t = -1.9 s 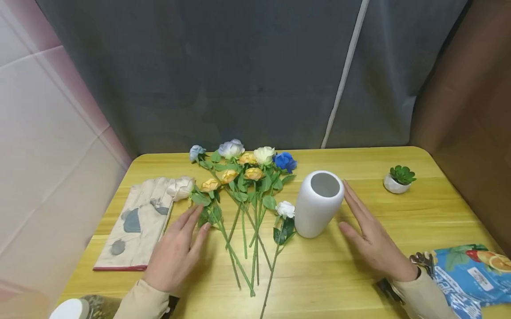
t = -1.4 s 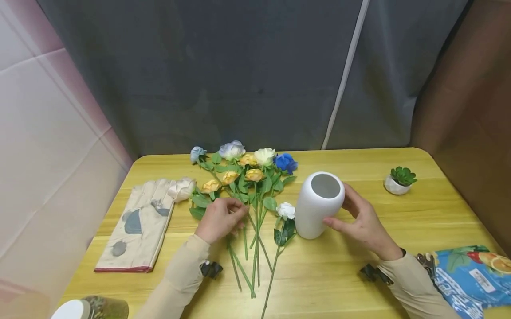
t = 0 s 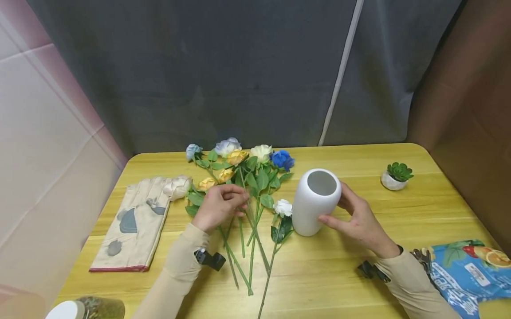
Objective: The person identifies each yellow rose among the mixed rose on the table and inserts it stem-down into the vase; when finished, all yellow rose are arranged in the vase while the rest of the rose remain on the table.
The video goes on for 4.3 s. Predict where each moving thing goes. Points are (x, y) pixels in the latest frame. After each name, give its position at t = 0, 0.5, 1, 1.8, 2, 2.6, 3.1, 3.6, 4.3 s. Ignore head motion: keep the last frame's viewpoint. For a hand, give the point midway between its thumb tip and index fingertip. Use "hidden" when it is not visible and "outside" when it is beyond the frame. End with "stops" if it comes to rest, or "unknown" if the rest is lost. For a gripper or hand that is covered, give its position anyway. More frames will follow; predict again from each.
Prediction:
yellow rose: (237, 158) (203, 141) (171, 141) (163, 125) (181, 121) (228, 111) (274, 115) (314, 147) (316, 148)
left hand: (238, 195) (224, 178) (213, 170) (223, 150) (237, 151) (267, 155) (289, 165) (298, 173) (262, 171)

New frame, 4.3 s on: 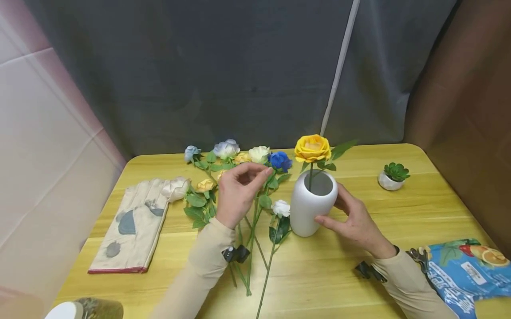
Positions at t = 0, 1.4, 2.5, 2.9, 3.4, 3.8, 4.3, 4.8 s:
yellow rose: hidden (221, 174) (172, 124) (157, 127) (192, 129) (206, 126) (218, 121) (237, 115)
left hand: (259, 171) (231, 198) (216, 151) (210, 146) (241, 152) (250, 152) (260, 154) (271, 157)

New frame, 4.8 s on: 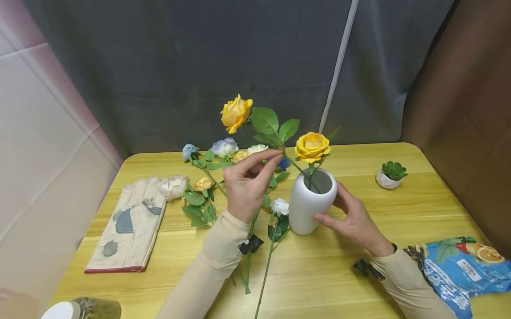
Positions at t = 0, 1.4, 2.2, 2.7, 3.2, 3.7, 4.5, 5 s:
yellow rose: (236, 113) (302, 142) stops
yellow rose: (240, 156) (240, 156) (240, 156) (240, 156) (241, 157) (226, 128) (190, 59) (197, 77)
left hand: (271, 156) (283, 175) (217, 205) (222, 207) (223, 208) (221, 193) (256, 155) (265, 151)

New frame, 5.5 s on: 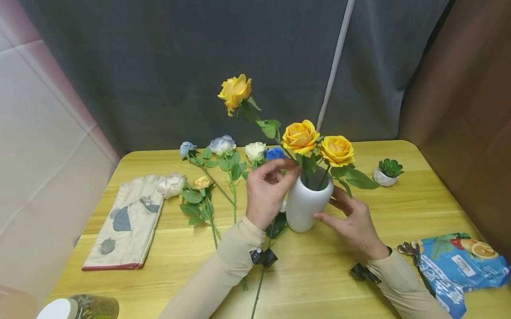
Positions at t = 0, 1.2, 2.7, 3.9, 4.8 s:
yellow rose: (236, 93) (258, 110) (272, 121) stops
yellow rose: (202, 183) (202, 183) (202, 183) (220, 156) (160, 120)
left hand: (287, 167) (283, 162) (198, 211) (210, 197) (223, 154)

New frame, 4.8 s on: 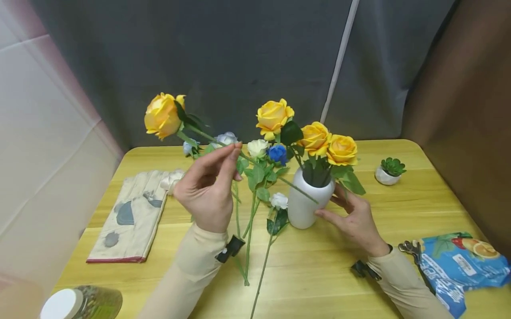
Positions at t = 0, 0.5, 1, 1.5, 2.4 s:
yellow rose: (164, 115) (155, 111) (234, 119) (291, 141) (310, 164)
left hand: (225, 150) (220, 138) (271, 157) (294, 180) (292, 189)

